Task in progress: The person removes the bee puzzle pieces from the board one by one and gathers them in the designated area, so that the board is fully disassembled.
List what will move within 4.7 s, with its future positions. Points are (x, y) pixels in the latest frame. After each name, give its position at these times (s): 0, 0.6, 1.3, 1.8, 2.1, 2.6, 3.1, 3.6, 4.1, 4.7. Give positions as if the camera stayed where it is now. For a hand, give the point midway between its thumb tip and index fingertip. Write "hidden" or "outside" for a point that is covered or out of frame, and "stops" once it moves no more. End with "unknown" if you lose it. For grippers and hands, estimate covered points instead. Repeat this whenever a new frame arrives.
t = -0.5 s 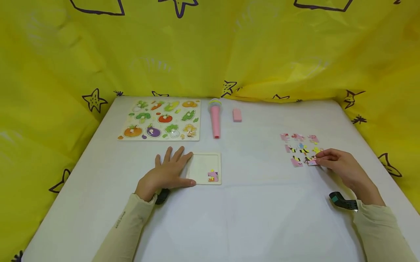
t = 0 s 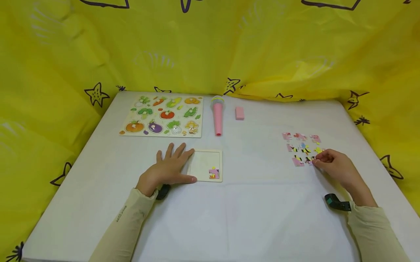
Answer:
pink and orange corner puzzle piece: (214, 174) (214, 174) (214, 174) (214, 174) (214, 173) (215, 173) (219, 171) (249, 162) (279, 153) (311, 148)
right hand: (319, 161) (302, 147) (245, 154) (215, 171) (215, 175) (216, 176) (221, 169) (251, 157) (282, 148) (315, 142)

